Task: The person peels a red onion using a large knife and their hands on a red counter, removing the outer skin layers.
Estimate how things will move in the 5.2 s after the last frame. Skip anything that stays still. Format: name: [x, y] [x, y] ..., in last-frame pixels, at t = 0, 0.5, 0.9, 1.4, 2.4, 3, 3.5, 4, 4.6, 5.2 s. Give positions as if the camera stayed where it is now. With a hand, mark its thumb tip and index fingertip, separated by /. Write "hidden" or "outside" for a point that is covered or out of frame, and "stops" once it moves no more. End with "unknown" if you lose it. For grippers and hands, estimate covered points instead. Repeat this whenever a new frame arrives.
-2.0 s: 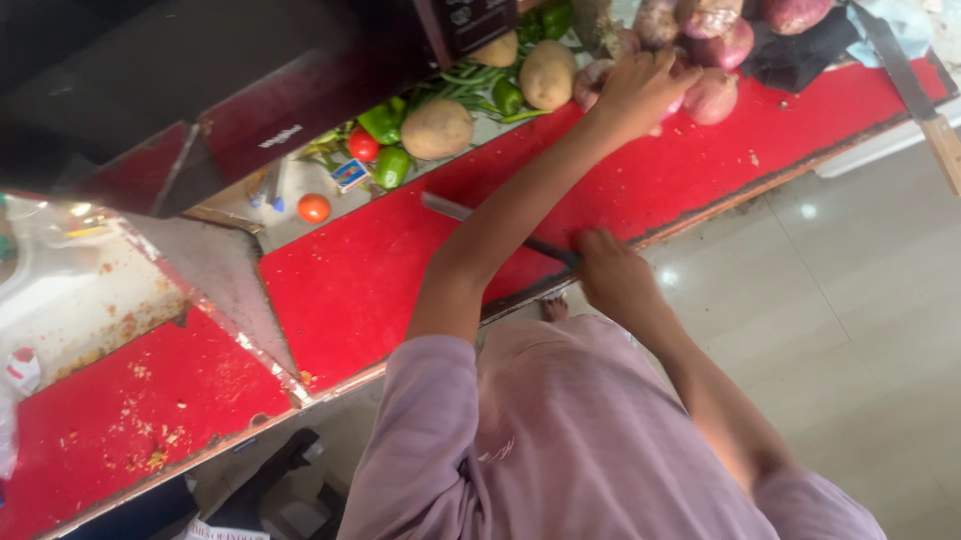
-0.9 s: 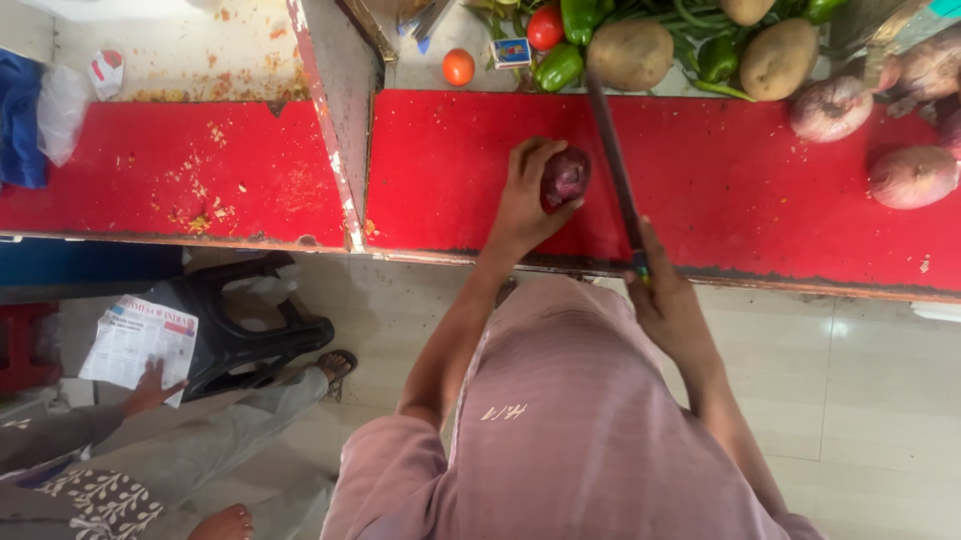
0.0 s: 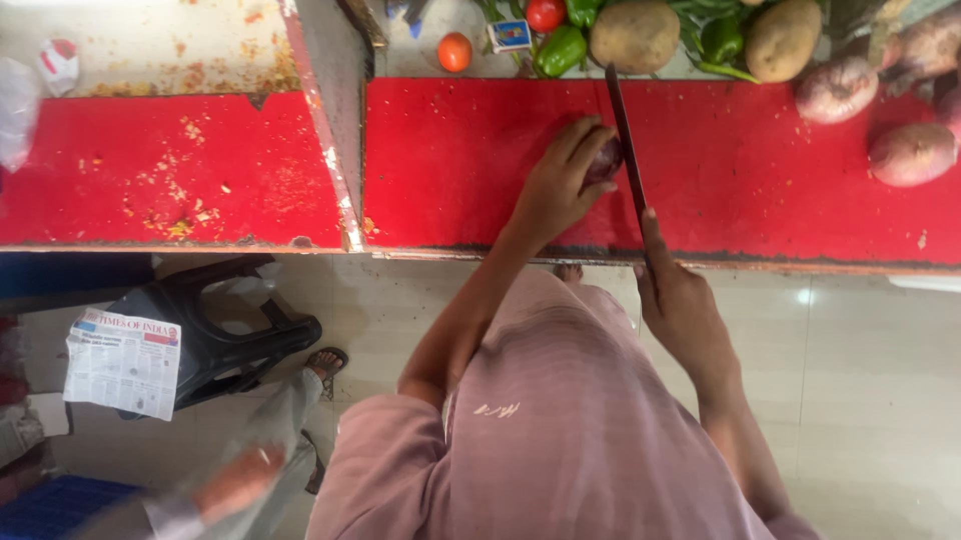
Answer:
red onion: [599, 158] [604, 154] [603, 147] [588, 146] [610, 142] [611, 145] [609, 150] [610, 154] [587, 160] [563, 152]
large knife: [631, 165] [631, 145] [628, 160] [659, 183] [639, 141] [646, 169] [637, 156] [634, 158] [606, 145] [662, 165]
left hand: [613, 184]/[605, 125] [613, 185]/[611, 122] [614, 178]/[612, 112] [599, 173]/[592, 95] [622, 174]/[609, 104] [615, 176]/[613, 109] [609, 187]/[613, 118] [605, 190]/[617, 123] [594, 191]/[587, 141] [570, 181]/[550, 125]
right hand: [639, 265]/[654, 206] [631, 231]/[647, 170] [625, 259]/[644, 201] [669, 282]/[678, 228] [639, 247]/[661, 190] [647, 269]/[664, 208] [634, 261]/[653, 201] [622, 256]/[645, 201] [613, 244]/[624, 187] [656, 264]/[672, 205]

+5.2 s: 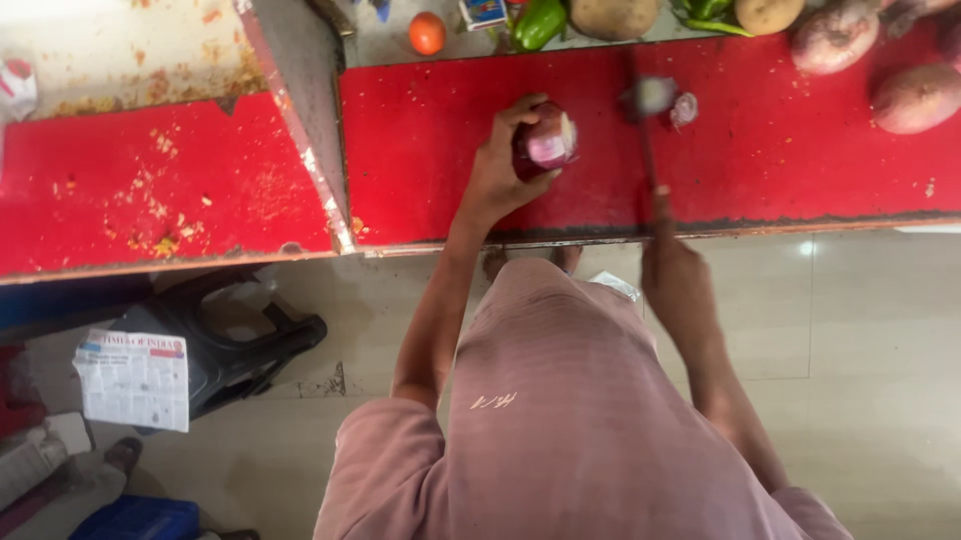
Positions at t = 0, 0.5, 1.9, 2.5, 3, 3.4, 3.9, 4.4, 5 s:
red onion: [547, 138] [560, 140] [569, 139] [563, 147] [576, 146] [535, 161] [572, 145] [582, 150] [567, 124]
large knife: [649, 147] [585, 127] [592, 143] [621, 160] [642, 142] [636, 139] [602, 137] [605, 129] [595, 174]
left hand: [556, 167]/[532, 111] [574, 174]/[550, 121] [577, 176]/[563, 127] [522, 188]/[533, 113] [597, 183]/[572, 118] [540, 195]/[529, 127] [589, 176]/[570, 110] [598, 179]/[585, 115] [588, 156]/[566, 92]
right hand: [646, 248]/[660, 188] [597, 238]/[613, 179] [601, 249]/[615, 186] [632, 252]/[639, 196] [650, 236]/[666, 178] [640, 239]/[662, 185] [612, 250]/[631, 188] [616, 244]/[632, 177] [609, 265]/[625, 207]

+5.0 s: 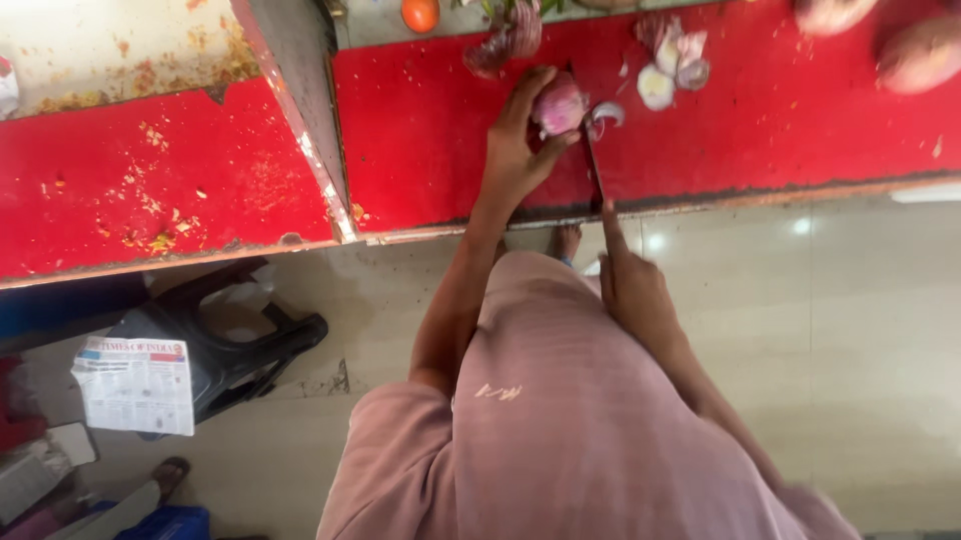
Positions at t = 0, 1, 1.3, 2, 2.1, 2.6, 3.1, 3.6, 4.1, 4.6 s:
red onion: [559, 106] [569, 144] [566, 134] [547, 147] [557, 168] [556, 214] [537, 114] [552, 144] [545, 125] [563, 152]
large knife: [590, 158] [599, 90] [599, 90] [618, 133] [608, 133] [532, 204] [499, 198] [536, 89] [500, 141] [529, 97]
left hand: [582, 139]/[557, 73] [589, 166]/[564, 68] [589, 168]/[576, 83] [542, 168]/[539, 101] [556, 192]/[554, 110] [542, 259]/[576, 190] [535, 107]/[538, 81] [531, 133]/[549, 99] [536, 124]/[545, 101] [549, 136]/[566, 106]
right hand: [608, 249]/[621, 189] [583, 169]/[572, 120] [600, 144]/[609, 142] [651, 192]/[644, 202] [644, 194]/[640, 200] [580, 253]/[632, 214] [576, 207]/[600, 206] [574, 177]/[613, 139] [547, 179]/[612, 156] [622, 114]/[644, 132]

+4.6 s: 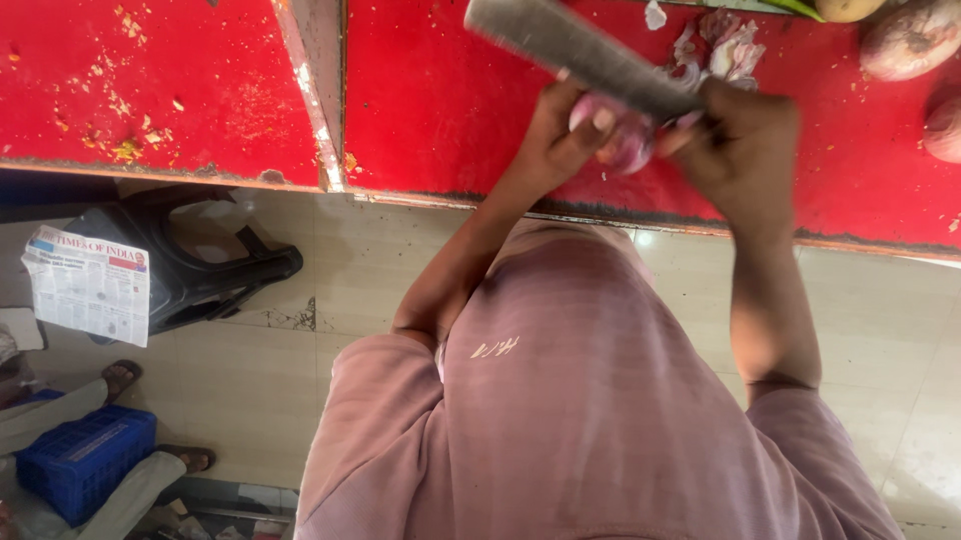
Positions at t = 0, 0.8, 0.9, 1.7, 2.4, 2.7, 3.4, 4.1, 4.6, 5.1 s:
red onion: [613, 132] [610, 122] [601, 88] [608, 161] [585, 88] [616, 147] [571, 71] [617, 159] [605, 161] [619, 160]
large knife: [598, 63] [542, 129] [507, 195] [572, 104] [706, 61] [596, 85] [553, 202] [627, 81] [574, 112] [617, 80]
left hand: [604, 112]/[626, 82] [585, 101]/[605, 80] [562, 69]/[588, 60] [578, 133]/[598, 127] [528, 43]/[564, 43] [613, 78]/[632, 95] [524, 24]/[578, 39] [582, 127]/[636, 93] [583, 86]/[618, 87] [604, 103]/[632, 103]
right hand: [695, 103]/[702, 128] [620, 166]/[653, 178] [586, 215]/[626, 206] [594, 203]/[667, 172] [658, 150]/[713, 142] [647, 194]/[693, 141] [640, 185]/[644, 201] [638, 188]/[657, 149] [633, 154]/[676, 178] [617, 166]/[667, 164]

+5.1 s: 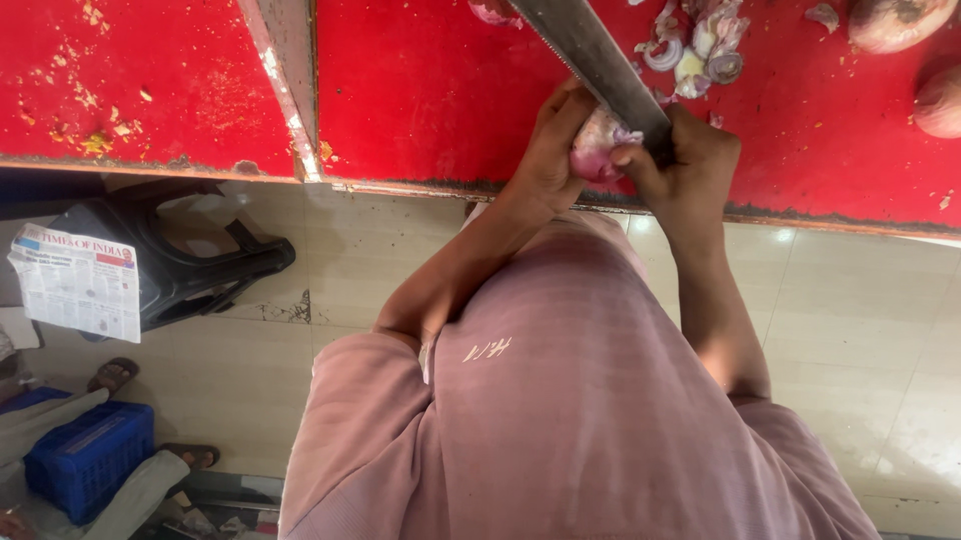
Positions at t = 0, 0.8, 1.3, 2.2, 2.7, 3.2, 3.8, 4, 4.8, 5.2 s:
red onion: [605, 145] [615, 137] [558, 80] [604, 140] [557, 76] [599, 128] [560, 74] [600, 98] [611, 112] [565, 83]
large knife: [601, 63] [648, 48] [659, 50] [558, 150] [584, 157] [575, 66] [621, 58] [650, 47] [564, 59] [654, 39]
left hand: [589, 87]/[618, 87] [618, 124]/[643, 88] [549, 68]/[556, 19] [623, 119]/[640, 104] [515, 40]/[560, 38] [579, 80]/[604, 79] [506, 39]/[558, 35] [568, 64]/[601, 62] [579, 72]/[617, 91] [544, 61]/[550, 30]
right hand: [603, 152]/[654, 149] [655, 134]/[667, 147] [641, 146]/[687, 141] [610, 196]/[686, 167] [676, 165]/[674, 187] [590, 154]/[664, 133] [681, 129]/[696, 154] [630, 143]/[698, 137] [615, 122]/[640, 134] [721, 96]/[728, 128]

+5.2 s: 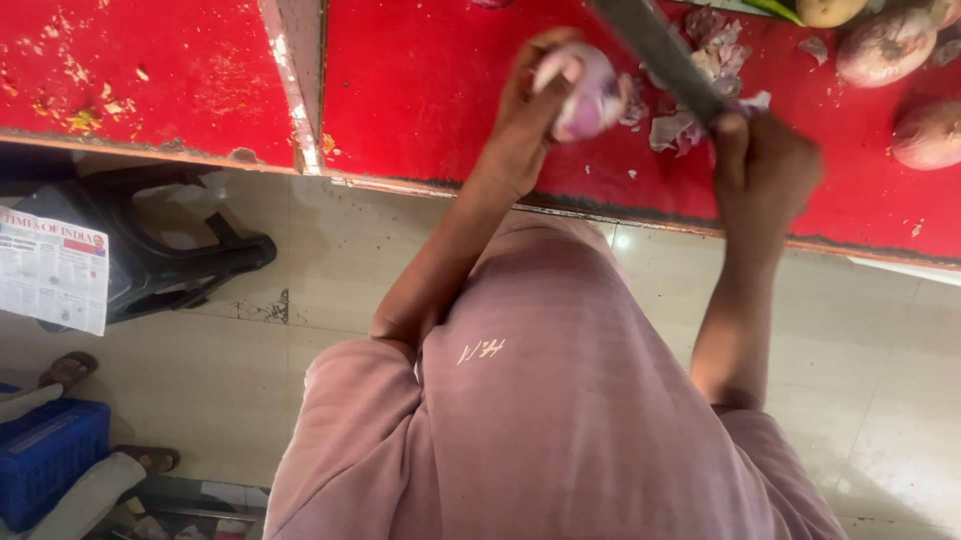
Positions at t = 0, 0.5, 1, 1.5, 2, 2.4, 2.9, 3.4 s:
red onion: [580, 91] [625, 137] [563, 71] [617, 118] [588, 99] [573, 91] [606, 118] [576, 74]
large knife: [665, 57] [570, 104] [600, 150] [654, 61] [543, 141] [735, 53] [550, 116] [730, 58]
left hand: [562, 68]/[568, 39] [620, 115]/[637, 97] [515, 36]/[570, 37] [580, 72]/[633, 82] [547, 70]/[598, 84] [552, 72]/[572, 45] [585, 100]/[607, 73] [543, 57]/[552, 44]
right hand: [726, 117]/[729, 148] [612, 183]/[680, 168] [701, 165]/[682, 189] [618, 164]/[669, 133] [578, 195]/[638, 183] [753, 129]/[756, 150] [600, 190]/[628, 176] [670, 127]/[743, 143]

